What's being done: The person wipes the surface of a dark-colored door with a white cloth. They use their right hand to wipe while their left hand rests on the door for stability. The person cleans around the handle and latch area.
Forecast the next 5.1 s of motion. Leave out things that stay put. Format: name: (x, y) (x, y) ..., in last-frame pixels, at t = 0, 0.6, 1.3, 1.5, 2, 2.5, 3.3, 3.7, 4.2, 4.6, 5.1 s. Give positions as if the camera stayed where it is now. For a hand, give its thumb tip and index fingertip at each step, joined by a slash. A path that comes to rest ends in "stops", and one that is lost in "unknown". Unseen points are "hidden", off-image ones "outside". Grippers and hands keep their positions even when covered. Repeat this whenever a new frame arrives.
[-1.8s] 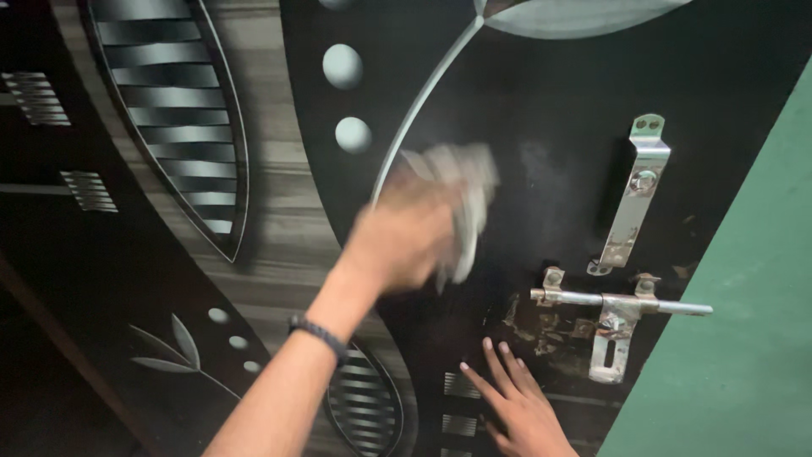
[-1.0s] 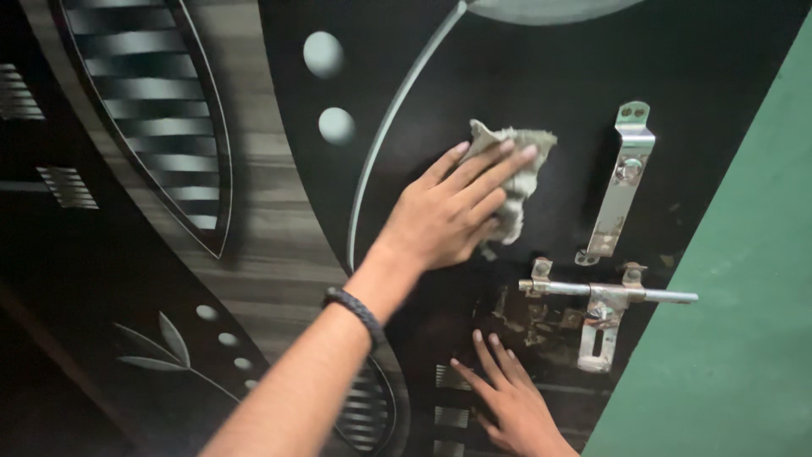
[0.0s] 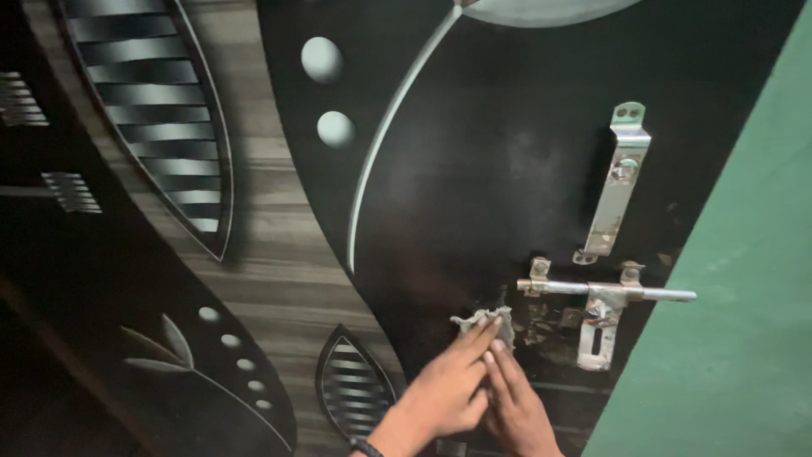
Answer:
white cloth: (486, 329) (532, 341) (481, 336) (426, 346) (409, 243) (372, 261) (444, 79) (383, 254) (379, 207) (420, 69) (375, 246)
left hand: (483, 390)/(497, 341) (396, 256)/(371, 219) (366, 281)/(253, 223) (365, 286)/(251, 225) (360, 294)/(253, 225) (358, 294)/(252, 226) (355, 296)/(253, 226) (352, 294)/(253, 227) (358, 296)/(256, 229) (356, 297)/(255, 228) (348, 296)/(254, 229)
right hand: (490, 392)/(490, 352) (531, 378)/(526, 342) (474, 383)/(481, 341) (438, 390)/(436, 368) (398, 293)/(415, 242) (364, 303)/(363, 254) (403, 145)/(427, 93) (374, 314)/(379, 279) (397, 250)/(355, 212) (412, 124)/(397, 68) (403, 294)/(357, 262)

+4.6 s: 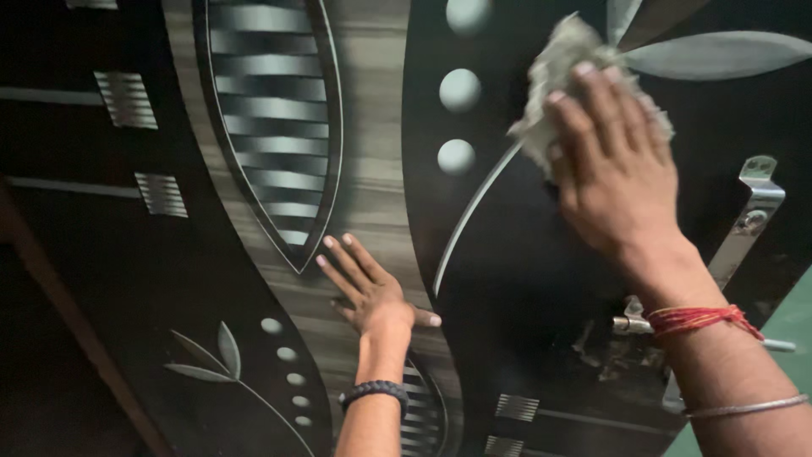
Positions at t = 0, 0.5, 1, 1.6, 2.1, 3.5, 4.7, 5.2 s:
white cloth: (584, 95) (473, 266) (524, 156) (476, 270) (413, 259) (388, 249) (468, 214) (536, 159)
left hand: (441, 317)/(340, 236) (429, 315)/(339, 238) (440, 313)/(340, 233) (432, 313)/(340, 236) (411, 283)/(341, 234) (404, 288)/(349, 232) (419, 309)/(335, 230) (435, 313)/(337, 234)
right hand: (558, 149)/(558, 91) (500, 318)/(456, 282) (522, 221)/(501, 169) (498, 322)/(458, 283) (424, 301)/(402, 266) (396, 291)/(370, 253) (456, 254)/(449, 216) (505, 179)/(477, 142)

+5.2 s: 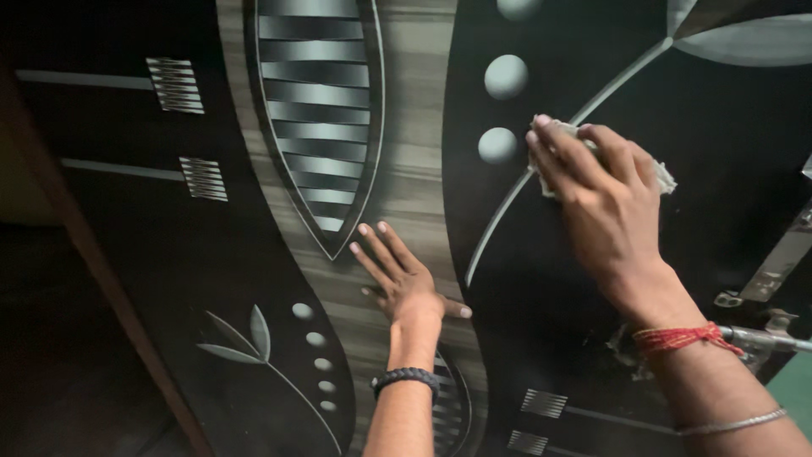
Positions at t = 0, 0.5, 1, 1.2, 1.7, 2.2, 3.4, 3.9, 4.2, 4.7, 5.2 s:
white cloth: (594, 156) (586, 153) (604, 162) (607, 156) (579, 126) (511, 121) outside outside (509, 309) (536, 334) (611, 377)
right hand: (558, 175)/(532, 137) (566, 186)/(526, 144) (592, 201)/(551, 157) (595, 195)/(557, 149) (561, 167)/(520, 125) (487, 151)/(446, 106) outside outside (501, 316)/(486, 283) (540, 351)/(515, 314) (617, 423)/(594, 368)

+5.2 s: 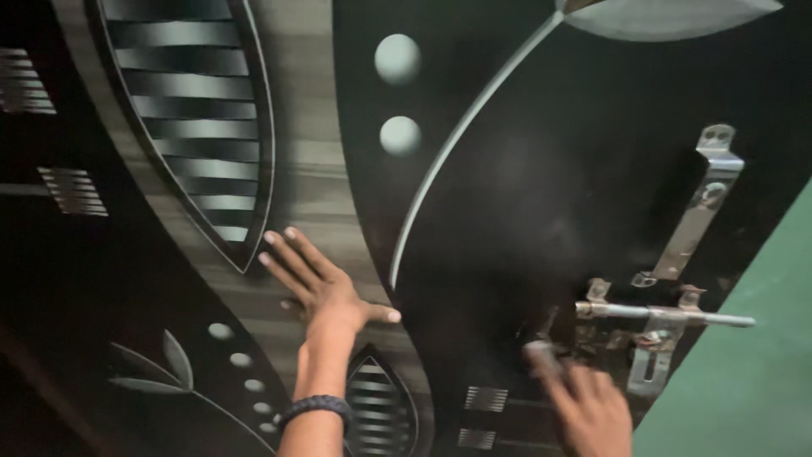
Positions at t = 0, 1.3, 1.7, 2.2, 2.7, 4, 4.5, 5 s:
white cloth: (553, 357) (522, 391) (509, 405) (511, 455) (491, 438) (464, 341) (482, 311) (450, 338)
left hand: (398, 309)/(284, 228) (503, 444)/(474, 418) (500, 417)/(503, 403) (503, 455)/(484, 437) (472, 412)/(467, 401) (461, 328)/(403, 345) (512, 327)/(442, 263) (468, 366)/(439, 300)
right hand: (562, 400)/(537, 350) (531, 435)/(520, 366) (523, 443)/(503, 399) (510, 424)/(507, 410) (508, 408)/(509, 394) (514, 424)/(496, 379) (526, 403)/(520, 359) (535, 392)/(533, 361)

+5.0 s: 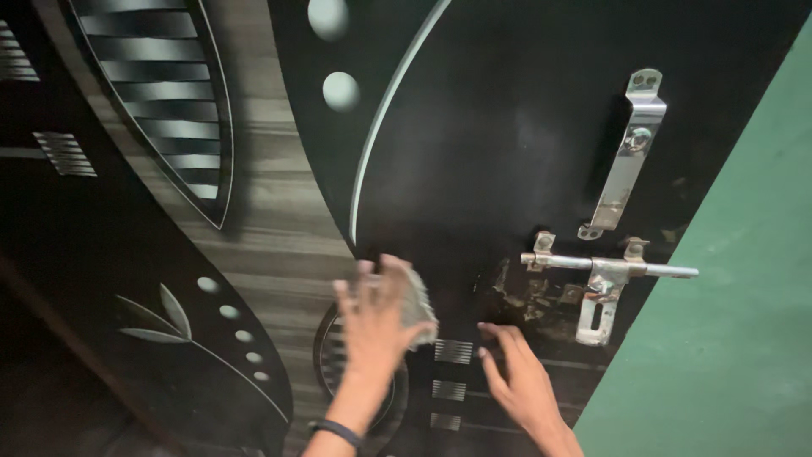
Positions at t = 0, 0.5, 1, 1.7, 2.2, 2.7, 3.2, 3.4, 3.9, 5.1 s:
white cloth: (410, 302) (486, 312) (530, 315) (514, 315) (526, 316) (491, 335) (525, 312) (507, 316) (455, 285) (414, 238)
left hand: (429, 330)/(397, 266) (485, 350)/(511, 293) (406, 257)/(360, 144) (388, 291)/(346, 180) (386, 292)/(346, 178) (388, 289)/(347, 177) (383, 291)/(345, 180) (385, 291)/(344, 179) (381, 293)/(344, 182) (361, 261)/(346, 180)
right hand: (484, 353)/(485, 324) (489, 343)/(498, 315) (499, 344)/(511, 305) (474, 359)/(486, 314) (494, 360)/(501, 318) (477, 379)/(478, 334) (480, 363)/(488, 319) (478, 362)/(483, 321) (431, 334)/(429, 285) (379, 310)/(386, 246)

